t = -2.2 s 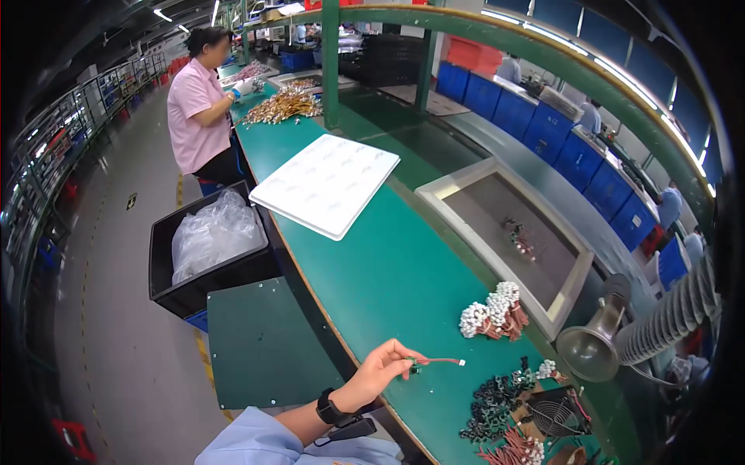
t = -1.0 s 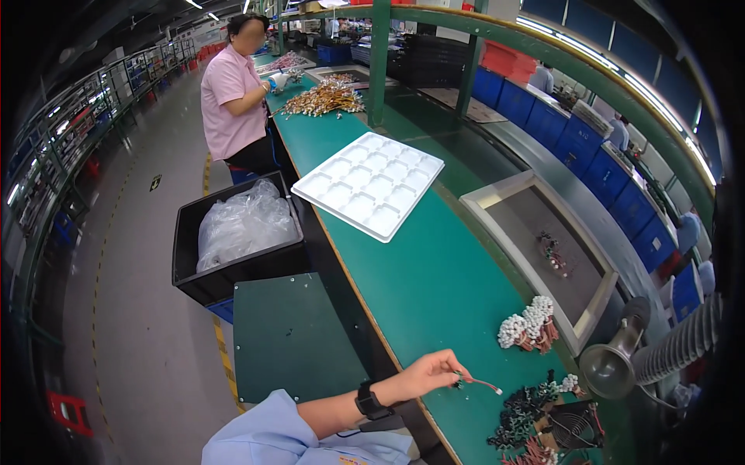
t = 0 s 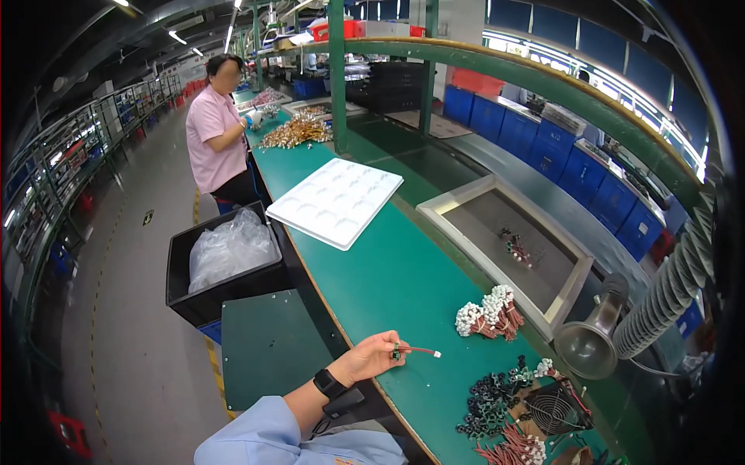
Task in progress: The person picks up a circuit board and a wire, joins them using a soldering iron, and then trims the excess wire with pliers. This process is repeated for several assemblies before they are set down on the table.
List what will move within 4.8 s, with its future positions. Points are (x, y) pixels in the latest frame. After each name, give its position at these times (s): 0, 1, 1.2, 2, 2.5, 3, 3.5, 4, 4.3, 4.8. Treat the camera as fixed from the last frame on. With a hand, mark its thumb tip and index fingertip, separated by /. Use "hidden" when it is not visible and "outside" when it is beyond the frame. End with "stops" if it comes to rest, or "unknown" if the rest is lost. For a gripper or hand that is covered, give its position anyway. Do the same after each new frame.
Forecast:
small green circuit board with wire lead: (396, 352) (398, 354) (400, 353) (400, 356) (407, 355) (429, 393) (467, 429) stops
left hand: (393, 344)/(394, 343) (393, 344)/(396, 345) (394, 345)/(397, 345) (396, 345)/(399, 347) (401, 346)/(402, 345) (430, 383)/(429, 381) (469, 427)/(465, 421) (463, 433)/(463, 426) stops

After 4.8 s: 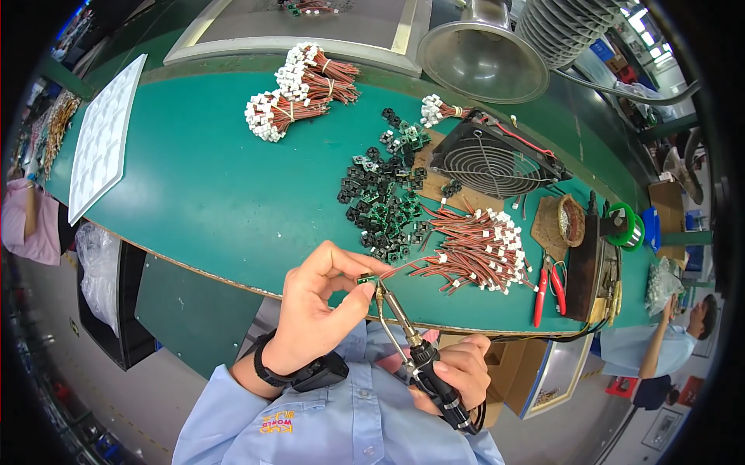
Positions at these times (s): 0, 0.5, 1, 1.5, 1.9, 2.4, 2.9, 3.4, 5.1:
small green circuit board with wire lead: (368, 281) (367, 281) (367, 281) (370, 282) (372, 283) (364, 290) (390, 314) (404, 323) (391, 317)
black soldering iron with solder feeder: (425, 360) (424, 361) (424, 360) (424, 363) (471, 353) (533, 293) (507, 286) (495, 317) (465, 300)
red and black wire with white connector: hidden hidden hidden hidden hidden hidden hidden (452, 319) (419, 327)
right hand: (406, 383)/(432, 364) (406, 382)/(431, 366) (405, 383)/(432, 363) (403, 390)/(434, 366) (452, 371)/(487, 346) (504, 292)/(526, 280) (487, 289)/(503, 286) (455, 325)/(490, 332) (417, 335)/(454, 320)

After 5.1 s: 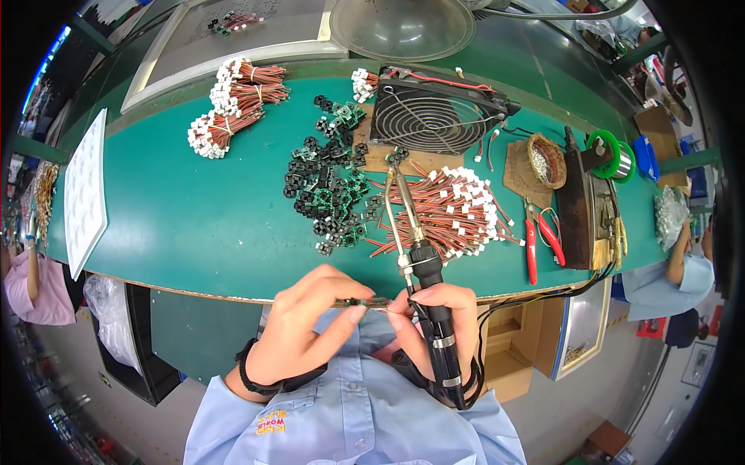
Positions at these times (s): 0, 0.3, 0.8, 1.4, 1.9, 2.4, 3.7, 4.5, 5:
black soldering iron with solder feeder: (427, 270) (427, 262) (398, 262) (391, 266) (393, 265) (394, 263) (391, 260) (390, 262) (421, 249)
red and black wire with white connector: (382, 308) (391, 311) (366, 314) (363, 317) (366, 317) (367, 317) (368, 317) (365, 315) (371, 301)
left hand: (360, 312)/(361, 302) (351, 303)/(351, 275) (333, 290)/(357, 272) (330, 289)/(357, 274) (333, 289)/(358, 273) (334, 290)/(356, 274) (332, 292)/(353, 272) (336, 297)/(352, 273) (338, 291)/(343, 287)
right hand: (386, 316)/(414, 294) (386, 317)/(421, 289) (364, 315)/(391, 291) (359, 318)/(380, 294) (360, 319)/(382, 296) (359, 319)/(387, 294) (360, 316)/(388, 292) (364, 314)/(387, 290) (380, 301)/(406, 270)

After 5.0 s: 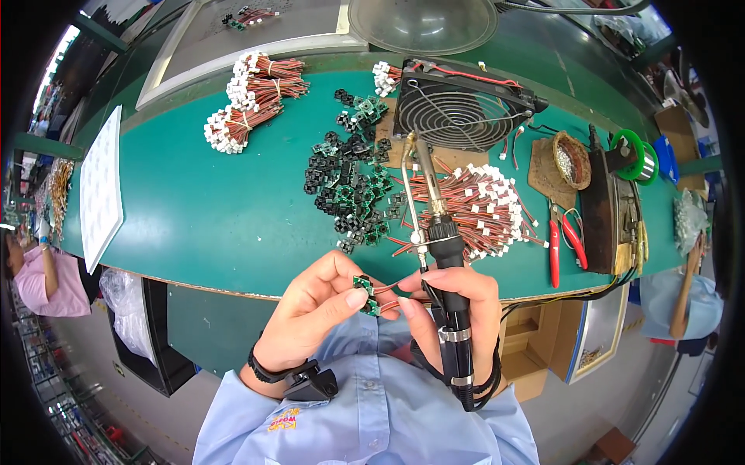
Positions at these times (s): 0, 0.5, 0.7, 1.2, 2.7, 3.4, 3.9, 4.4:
small green circuit board with wire lead: (365, 294) (326, 250) (323, 249) (328, 253) hidden (325, 271) (300, 261) (207, 224)
black soldering iron with solder feeder: (446, 251) (444, 331) (431, 340) (429, 339) (428, 347) (562, 251) (545, 277) (463, 262)
red and black wire with white connector: (392, 303) (375, 232) (368, 227) (369, 228) hidden (393, 267) (358, 246) (226, 201)
left hand: (359, 293)/(364, 289) (329, 250)/(324, 250) (329, 252)/(319, 252) (333, 258)/(322, 259) unknown
right hand: (402, 303)/(431, 273) (418, 372)/(453, 332) (412, 372)/(429, 349) (412, 375)/(433, 343) (409, 378)/(427, 354) (549, 243)/(573, 225) (502, 291)/(524, 285) (447, 286)/(447, 275)

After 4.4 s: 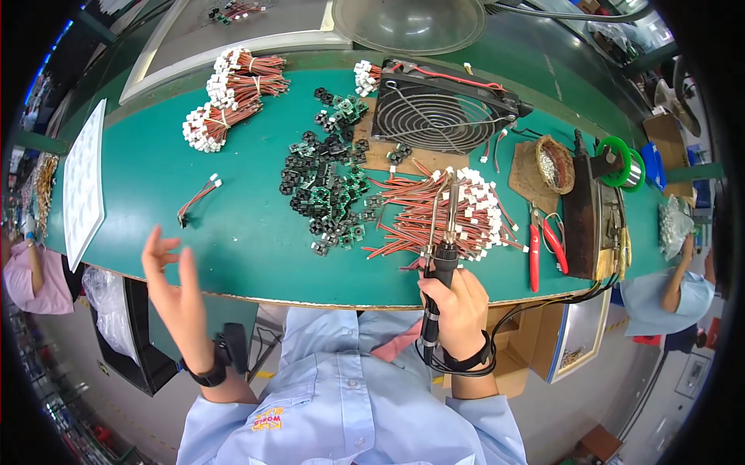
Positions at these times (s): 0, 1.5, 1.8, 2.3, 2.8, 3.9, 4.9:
black soldering iron with solder feeder: (442, 265) (435, 283) (457, 276) (440, 261) (434, 265) (429, 271) (426, 262)
small green circuit board: (320, 248) (320, 248) (326, 246) (359, 309) (355, 321) stops
red and black wire with white connector: (413, 266) (391, 304) (409, 298) (387, 314) (379, 327) stops
left hand: (198, 252)/(179, 227) (372, 309)/(369, 293) (332, 255)/(320, 235) (346, 298)/(354, 288) (338, 302)/(369, 303) stops
right hand: (427, 288)/(426, 278) (398, 308)/(418, 308) (410, 304)/(442, 298) (387, 315)/(433, 294) (373, 331)/(422, 308) (375, 333)/(410, 311) (374, 326)/(412, 303)

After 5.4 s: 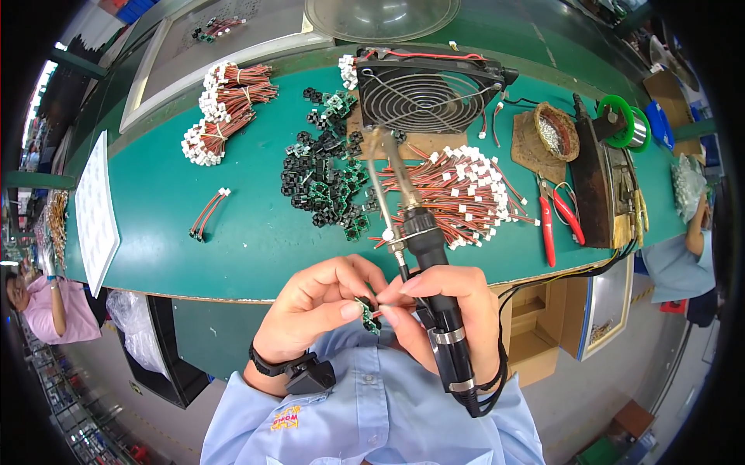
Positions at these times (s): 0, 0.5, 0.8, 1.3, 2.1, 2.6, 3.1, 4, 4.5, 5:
black soldering iron with solder feeder: (425, 244) (486, 287) (432, 329) (427, 328) (424, 329) (423, 329) (427, 332) (543, 276) (426, 332) hidden
small green circuit board: (368, 314) (347, 267) (335, 248) (336, 249) (338, 250) (334, 248) (332, 250) (332, 253) stops
red and black wire with white connector: (389, 308) (391, 252) (372, 217) (375, 219) (376, 223) (374, 222) (372, 219) (370, 225) (373, 229) (377, 231)
left hand: (356, 304)/(367, 298) (342, 262)/(341, 260) (334, 247)/(326, 251) (339, 252)/(330, 251) (343, 255)/(334, 251) (335, 248)/(329, 254) (330, 247)/(325, 253) (326, 248)/(323, 255) (326, 251)/(324, 257) (331, 253)/(328, 258)
right hand: (388, 306)/(413, 283) (428, 333)/(472, 303) (412, 361)/(429, 334) (410, 356)/(420, 334) unknown

